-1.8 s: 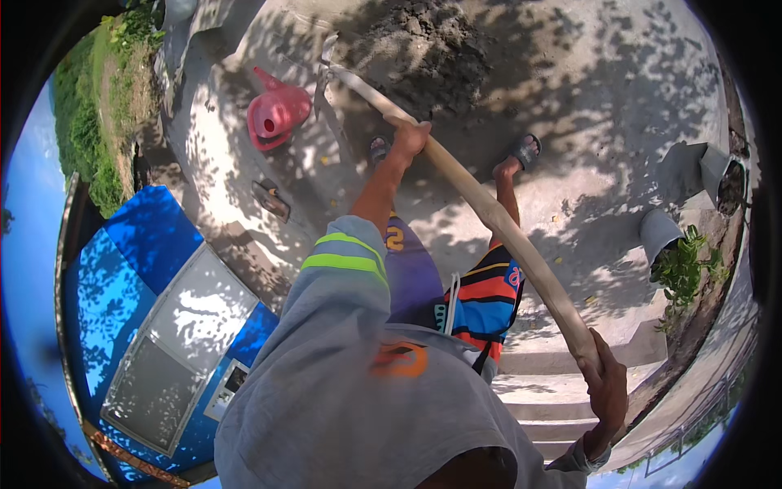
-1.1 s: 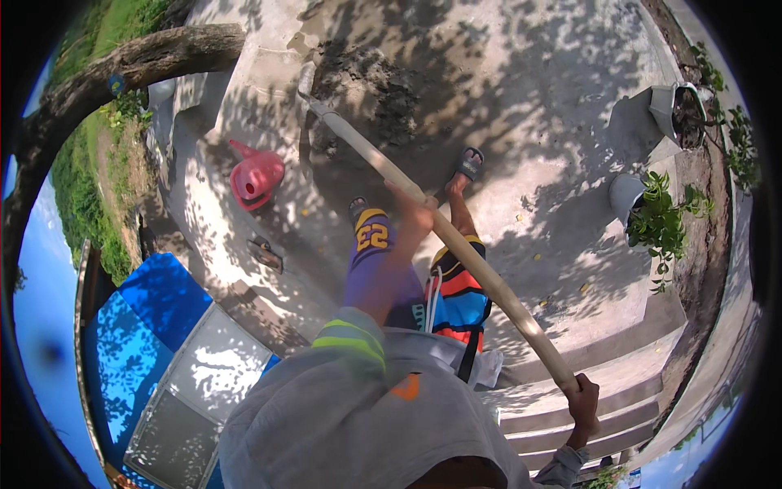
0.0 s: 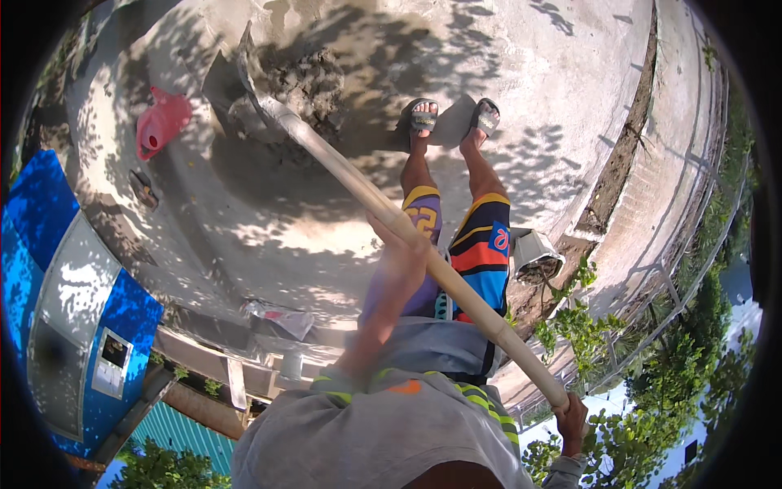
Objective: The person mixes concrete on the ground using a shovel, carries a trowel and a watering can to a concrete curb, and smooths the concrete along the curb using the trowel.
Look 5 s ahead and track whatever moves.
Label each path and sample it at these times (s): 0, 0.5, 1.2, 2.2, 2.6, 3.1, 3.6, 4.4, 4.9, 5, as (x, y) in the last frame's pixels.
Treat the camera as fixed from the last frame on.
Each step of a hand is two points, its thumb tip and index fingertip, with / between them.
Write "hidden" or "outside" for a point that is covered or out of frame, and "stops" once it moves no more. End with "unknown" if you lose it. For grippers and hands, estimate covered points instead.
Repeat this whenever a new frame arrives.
long wooden-handled shovel: (381, 208) (473, 98) (467, 25) hidden outside outside (352, 1) outside outside outside
left hand: (420, 239)/(372, 214) (462, 88)/(421, 97) outside/(467, 16) unknown
right hand: (552, 411)/(564, 402) (689, 226)/(700, 213) unknown

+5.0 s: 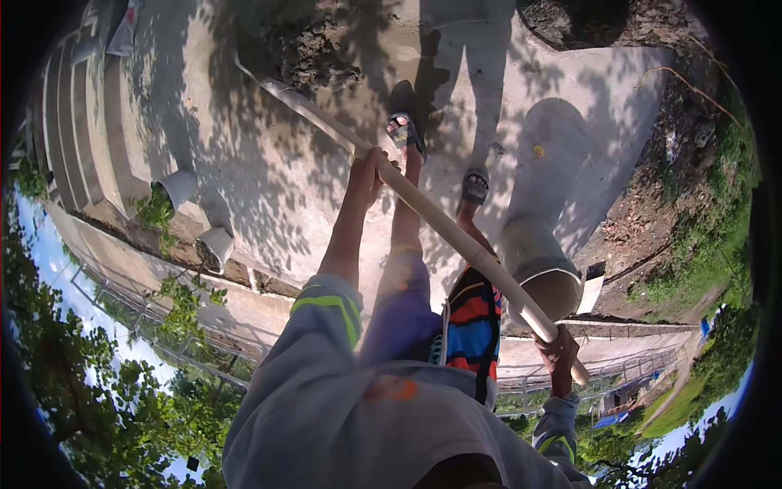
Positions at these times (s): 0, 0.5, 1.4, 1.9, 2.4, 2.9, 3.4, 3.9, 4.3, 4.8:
long wooden-handled shovel: (397, 181) (459, 229) (364, 177) (299, 162) (329, 184) (344, 200) (385, 185) (288, 136) (165, 39) outside
left hand: (374, 149)/(380, 152) (479, 223)/(475, 229) (358, 133)/(358, 137) (293, 121)/(280, 127) (327, 146)/(308, 149) (346, 182)/(333, 183) (360, 142)/(365, 151) (260, 114)/(266, 119) (191, 106)/(194, 106) (239, 34)/(245, 29)
right hand: (537, 337)/(553, 331) (564, 446)/(577, 442) (478, 387)/(492, 388) (411, 374)/(415, 379) (445, 403)/(446, 412) (514, 403)/(527, 397) (537, 351)/(563, 346) (572, 303)/(599, 274) unknown

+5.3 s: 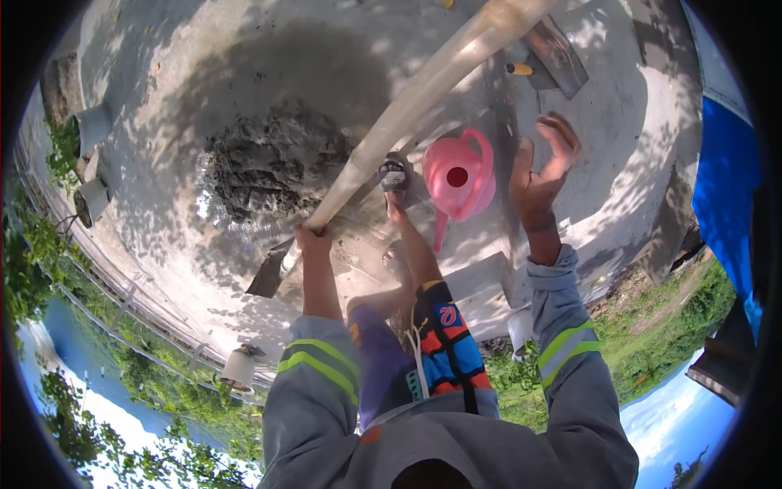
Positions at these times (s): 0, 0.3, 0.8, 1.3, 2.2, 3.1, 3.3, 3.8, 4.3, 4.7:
long wooden-handled shovel: (354, 175) (328, 178) (399, 259) (378, 240) (438, 280) (479, 301) (516, 303) (520, 303) (497, 286) (459, 308)
pink watering can: (458, 178) (433, 163) (423, 113) (370, 23) (382, 31) hidden hidden hidden hidden hidden
left hand: (297, 222)/(305, 215) (275, 233)/(284, 224) (309, 279)/(317, 271) (301, 248)/(312, 239) (404, 267)/(401, 271) (490, 303)/(494, 301) (532, 319)/(535, 318) (538, 321)/(539, 323) (508, 290)/(510, 291) (421, 266)/(423, 271)
right hand: (528, 139)/(540, 127) (449, 194)/(450, 189) (456, 114)/(449, 111) (399, 28)/(390, 14) (644, 259)/(647, 252) (622, 383)/(628, 379) (622, 429)/(626, 430) (615, 442)/(618, 444) (613, 406)/(619, 403) (572, 386)/(581, 382)

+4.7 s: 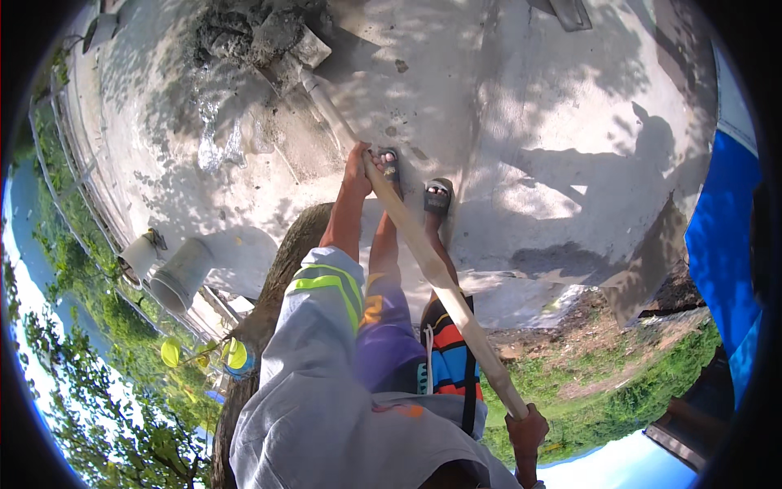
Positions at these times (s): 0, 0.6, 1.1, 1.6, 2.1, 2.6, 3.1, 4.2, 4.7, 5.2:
long wooden-handled shovel: (391, 202) (329, 189) (383, 244) (451, 310) (392, 284) (357, 268) (344, 225) (344, 79) (332, 18) outside
left hand: (369, 138)/(369, 148) (312, 139)/(305, 143) (369, 210)/(375, 217) (462, 324)/(470, 333) (403, 289)/(406, 302) (338, 203)/(344, 218) (329, 179)/(313, 178) (362, 77)/(339, 85) (385, 9)/(359, 24) outside
right hand: (509, 417)/(522, 416) (469, 387)/(485, 382) (522, 438)/(534, 433) outside (435, 418)/(445, 422) (438, 433)/(448, 433) (470, 408)/(483, 402) (659, 308)/(648, 326) outside outside

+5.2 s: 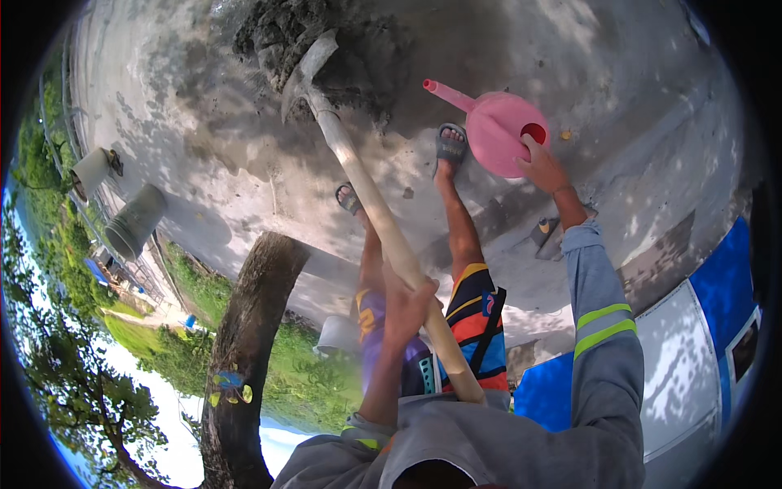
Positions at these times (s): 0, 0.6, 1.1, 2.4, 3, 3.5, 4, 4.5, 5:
long wooden-handled shovel: (381, 220) (389, 222) (388, 215) (391, 228) (424, 227) (352, 276) (457, 292) (437, 237) (331, 261)
pink watering can: (506, 133) (426, 122) (440, 109) (567, 126) (563, 138) stops
left hand: (433, 284)/(407, 263) (438, 281)/(415, 259) (444, 281)/(413, 252) (430, 272)/(416, 263) (418, 194)/(422, 197) (353, 246)/(355, 255) (474, 303)/(469, 308) (439, 189)/(434, 196) (331, 218)/(316, 214)
right hand: (521, 158)/(524, 132) (412, 131)/(404, 101) (429, 116)/(425, 86) (577, 148)/(578, 147) (498, 410)/(517, 394) (437, 428)/(450, 421) (470, 470)/(485, 465) (494, 411)/(505, 411) (409, 417)/(415, 412)

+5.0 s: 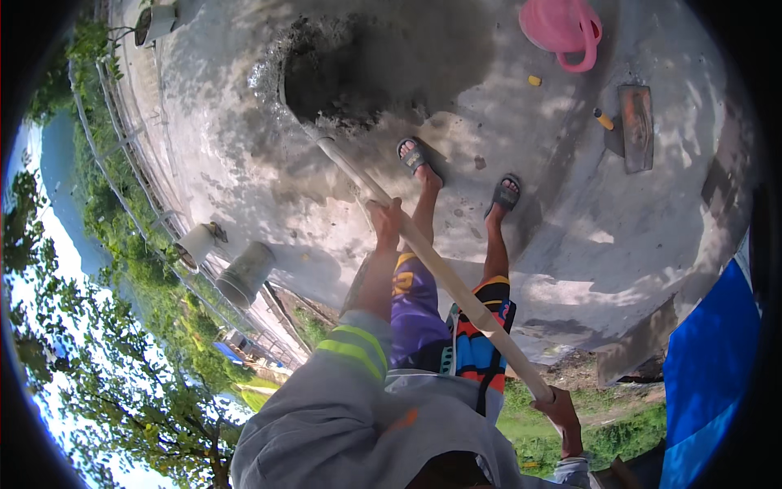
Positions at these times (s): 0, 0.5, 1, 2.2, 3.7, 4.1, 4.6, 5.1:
long wooden-handled shovel: (409, 232) (413, 223) (456, 241) (454, 231) (437, 228) (376, 205) (414, 225) (458, 249)
left hand: (401, 197)/(390, 200) (408, 186)/(383, 180) (452, 216)/(435, 218) (433, 202)/(436, 209) (426, 195)/(425, 200) (366, 161)/(341, 160) (404, 192)/(372, 185) (444, 219)/(438, 211)
right hand: (535, 405)/(544, 399) (529, 397)/(530, 398) (569, 393)/(581, 389) (560, 358)/(575, 355) (565, 412)/(576, 410) (507, 384)/(508, 390) (524, 409)/(522, 417) (590, 410)/(602, 405)

